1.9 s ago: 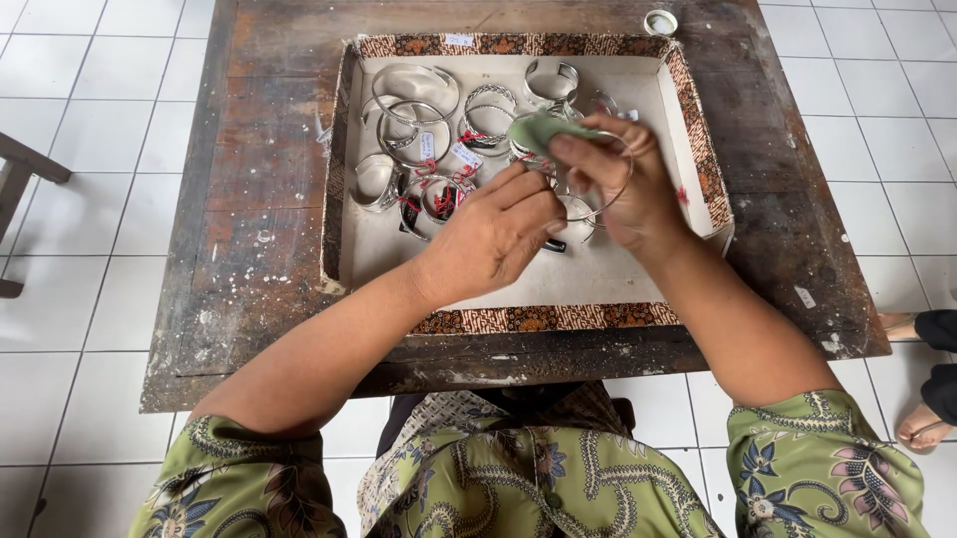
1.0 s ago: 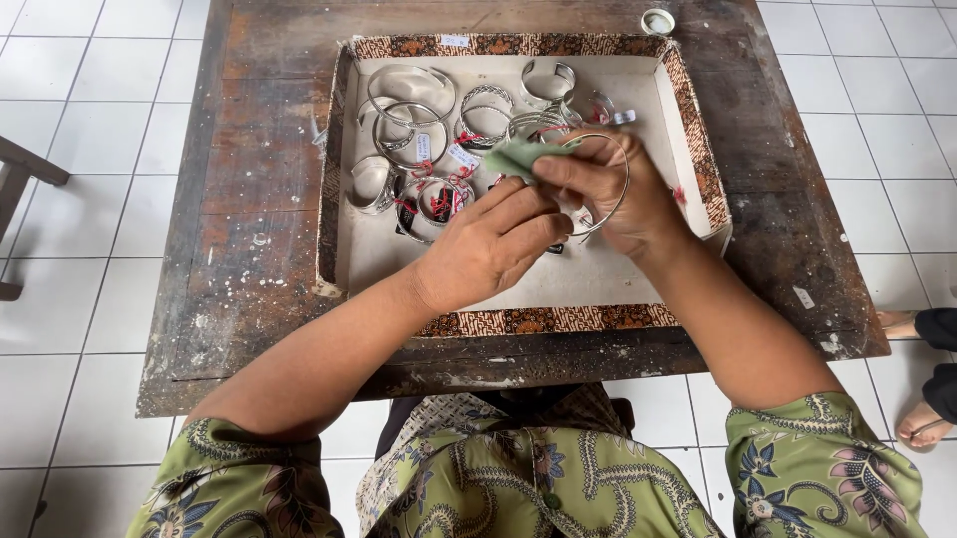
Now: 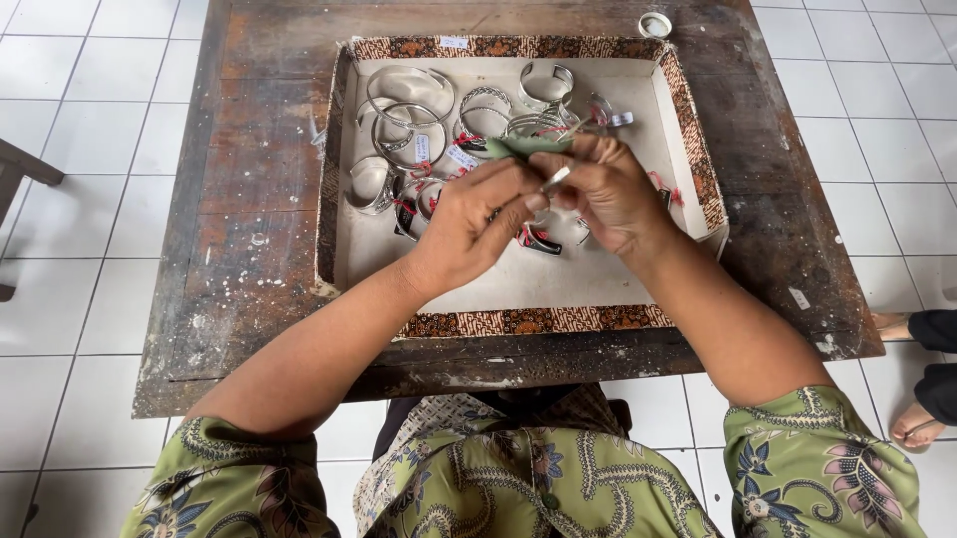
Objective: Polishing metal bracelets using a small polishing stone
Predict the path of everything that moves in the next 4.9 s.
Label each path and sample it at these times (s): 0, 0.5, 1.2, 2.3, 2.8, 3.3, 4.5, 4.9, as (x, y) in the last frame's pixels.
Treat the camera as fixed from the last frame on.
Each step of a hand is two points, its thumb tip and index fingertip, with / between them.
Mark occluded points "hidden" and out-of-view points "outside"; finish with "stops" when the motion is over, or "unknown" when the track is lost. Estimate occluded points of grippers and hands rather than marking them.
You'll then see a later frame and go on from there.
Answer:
small green polishing cloth: (523, 146) (567, 109) (517, 154) (547, 117) (562, 93) (640, 70) (541, 140) (547, 144)
thin multi-band silver bangle: (556, 176) (564, 159) (557, 225) (548, 170) (593, 147) (517, 138) (535, 171) (538, 173)
left hand: (540, 195)/(544, 206) (548, 195)/(548, 220) (546, 186)/(558, 214) (513, 169)/(535, 140) (540, 192)/(551, 183) (502, 144)/(506, 148) (525, 165)/(529, 164) (529, 166)/(533, 162)
right hand: (532, 152)/(538, 157) (583, 122)/(587, 120) (558, 165)/(551, 154) (559, 127)/(571, 119) (572, 111)/(589, 97) (670, 75)/(649, 48) (556, 137)/(534, 118) (564, 129)/(541, 117)

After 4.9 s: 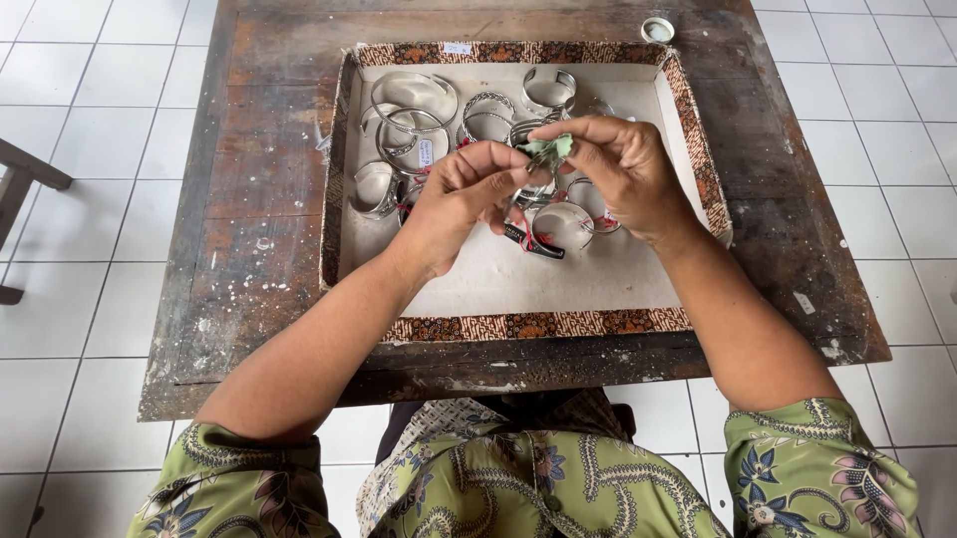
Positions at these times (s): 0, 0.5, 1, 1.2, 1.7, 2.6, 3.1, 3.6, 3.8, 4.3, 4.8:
small green polishing cloth: (547, 151) (538, 153) (542, 139) (525, 167) (522, 153) (567, 131) (520, 161) (538, 141) (570, 125) (536, 158) (515, 154)
thin multi-band silver bangle: (538, 179) (532, 185) (542, 157) (542, 182) (556, 185) (553, 145) (525, 146) (558, 158) (561, 158) (507, 151) (502, 123)
left hand: (529, 173)/(533, 168) (527, 170)/(531, 175) (540, 183)/(560, 189) (540, 182)/(554, 195) (559, 223)/(556, 234) (550, 169)/(572, 174) (526, 161)/(547, 173) (569, 200)/(568, 213) (555, 185)/(565, 203) (511, 132)/(510, 107) (514, 128)/(506, 70)
right hand: (563, 136)/(541, 124) (541, 168)/(533, 141) (552, 145)/(534, 126) (541, 172)/(527, 143) (523, 163)/(529, 181) (563, 130)/(563, 148) (530, 151)/(526, 140) (550, 136)/(542, 131) (579, 128)/(565, 118) (532, 169)/(528, 161) (518, 164)/(518, 167)

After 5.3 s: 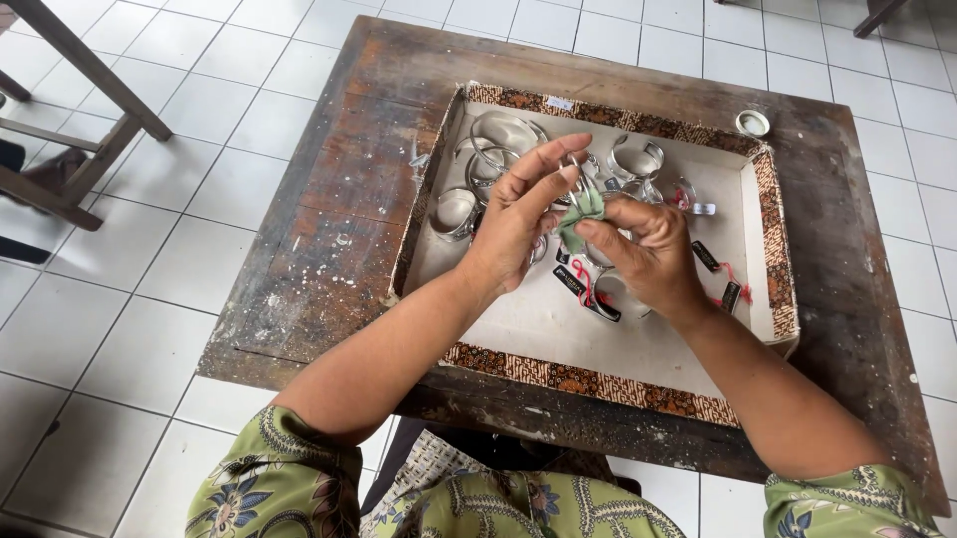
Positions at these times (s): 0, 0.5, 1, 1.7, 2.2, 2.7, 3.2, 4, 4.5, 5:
small green polishing cloth: (580, 215) (576, 223) (575, 211) (608, 188) (613, 184) (628, 175) (620, 178) (594, 183) (621, 185) (603, 184)
thin multi-band silver bangle: (577, 185) (574, 189) (570, 187) (606, 223) (636, 223) (628, 196) (615, 197) (612, 189) (613, 213) (628, 208)
left hand: (572, 172)/(578, 133) (560, 156)/(579, 127) (561, 160)/(572, 141) (613, 203)/(619, 224) (626, 248)/(618, 261) (617, 220)/(623, 236) (607, 214)/(614, 230) (608, 219)/(615, 233) (604, 211)/(619, 223) (620, 233)/(621, 250)
right hand: (582, 224)/(581, 233) (571, 234)/(569, 229) (570, 221)/(582, 225) (613, 191)/(605, 181) (604, 196)/(602, 195) (632, 178)/(620, 166) (631, 182)/(618, 166) (591, 193)/(587, 207) (627, 188)/(623, 169) (597, 197)/(598, 218)

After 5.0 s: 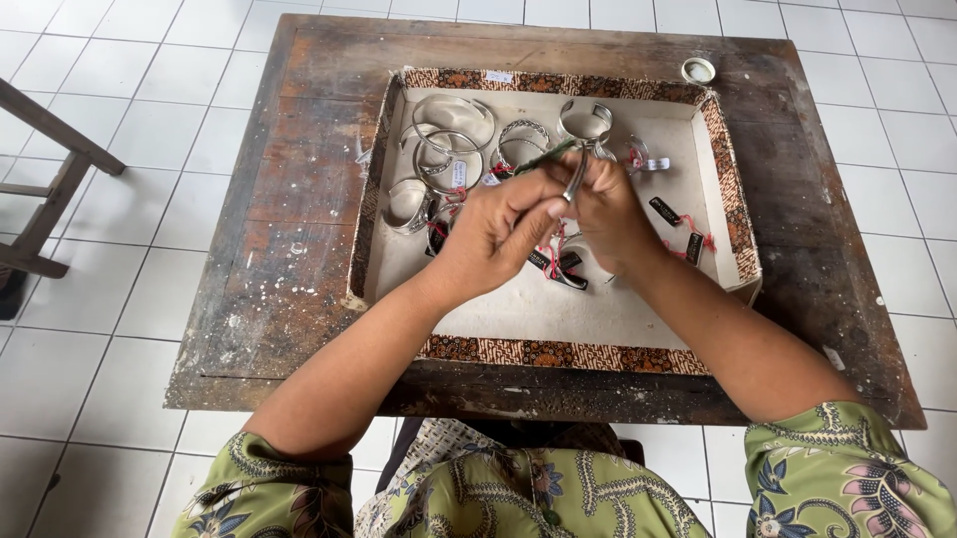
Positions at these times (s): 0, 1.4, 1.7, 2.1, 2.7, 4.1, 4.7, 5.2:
small green polishing cloth: (550, 155) (558, 151) (561, 153) (568, 147) (570, 138) (565, 144) (547, 179) (543, 171)
thin multi-band silver bangle: (576, 176) (568, 174) (560, 183) (571, 177) (553, 162) (571, 165) (560, 215) (590, 194)
left hand: (567, 202)/(572, 219) (565, 209)/(571, 224) (558, 188)/(567, 217) (563, 208)/(569, 231) (550, 193)/(572, 188) (569, 210)/(572, 208) (552, 187)/(554, 198) (590, 241)/(591, 241)
right hand: (547, 170)/(551, 190) (560, 147)/(554, 151) (566, 160)/(563, 137) (576, 148)/(562, 135) (586, 135)/(569, 120) (562, 139)/(559, 143) (568, 161)/(560, 153) (549, 173)/(539, 168)

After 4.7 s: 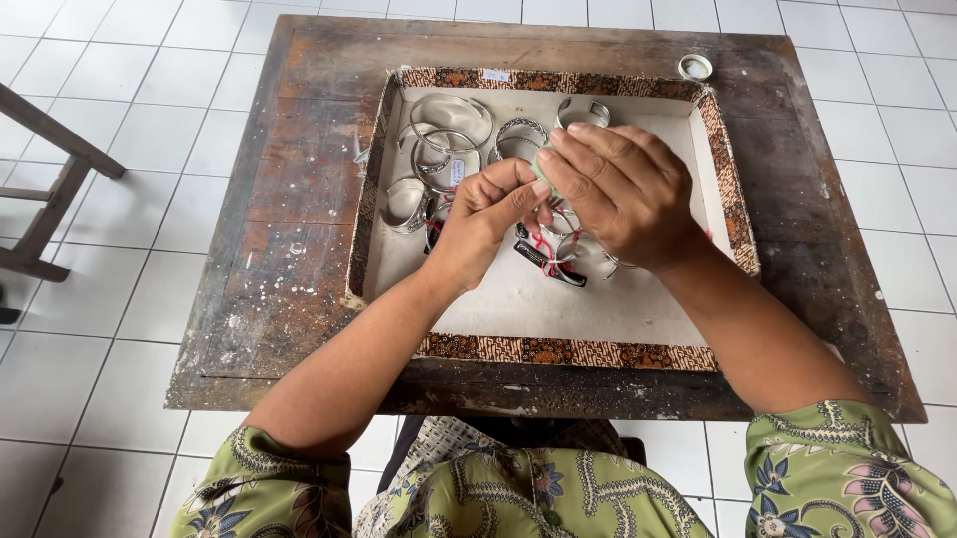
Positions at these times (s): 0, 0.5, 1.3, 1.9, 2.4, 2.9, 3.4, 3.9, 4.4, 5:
small green polishing cloth: (543, 176) (539, 168) (636, 87) (672, 81) (672, 106) (670, 123) (586, 169) (576, 141) (582, 118) (581, 137)
thin multi-band silver bangle: (556, 212) (586, 190) (627, 125) (669, 121) (658, 138) (649, 153) (566, 194) (552, 186) hidden hidden
silver cuff with black stone: (404, 203) (404, 203) hidden hidden hidden hidden (393, 194) (500, 124) (563, 115) (558, 134)
left hand: (548, 184)/(551, 195) (586, 237)/(587, 238) (476, 134)/(488, 110) (475, 175)/(503, 174) (497, 134)/(506, 137) (515, 194)/(518, 187) (413, 225)/(399, 208) (490, 163)/(494, 148) (567, 152)/(571, 151) (559, 154)/(556, 131)
right hand: (564, 157)/(555, 150) (545, 170)/(535, 165) (636, 79)/(628, 75) (681, 70)/(667, 61) (689, 100)/(663, 93) (680, 119)/(659, 101) (593, 175)/(584, 170) (583, 130)/(581, 124) (588, 114)/(588, 104) (576, 126)/(588, 119)

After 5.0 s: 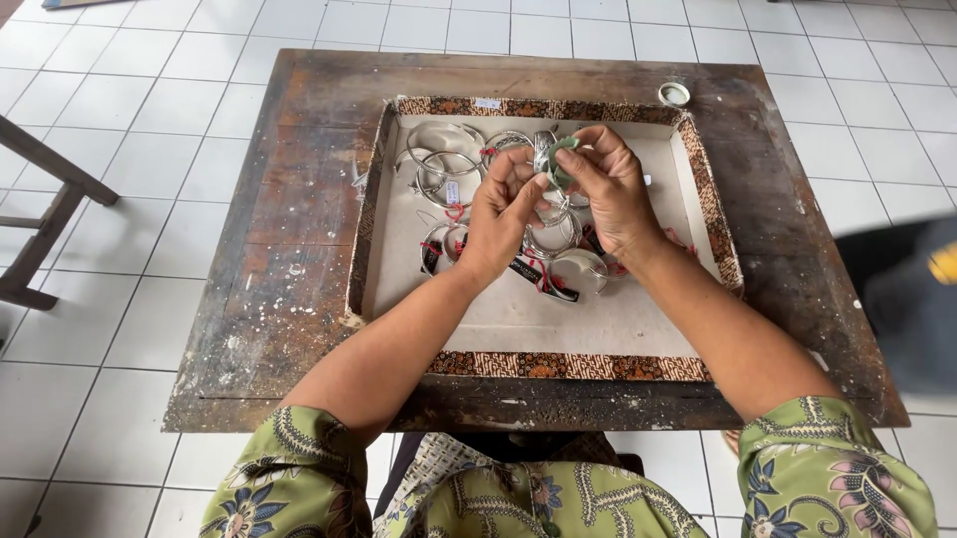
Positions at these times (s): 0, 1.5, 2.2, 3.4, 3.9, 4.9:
small green polishing cloth: (564, 158) (555, 181) (549, 176) (567, 160) (548, 175) (558, 158)
silver cuff with black stone: (543, 155) (535, 181) (531, 182) (553, 176) (537, 184) (548, 175)
left hand: (545, 175)/(541, 153) (542, 191)/(550, 178) (534, 189)/(538, 177) (554, 195)/(555, 187) (540, 182)/(545, 186) (545, 185)/(544, 182)
right hand: (559, 148)/(570, 141) (551, 162)/(556, 158) (541, 166)/(543, 155) (559, 140)/(554, 137) (543, 171)/(534, 155) (554, 155)/(555, 146)

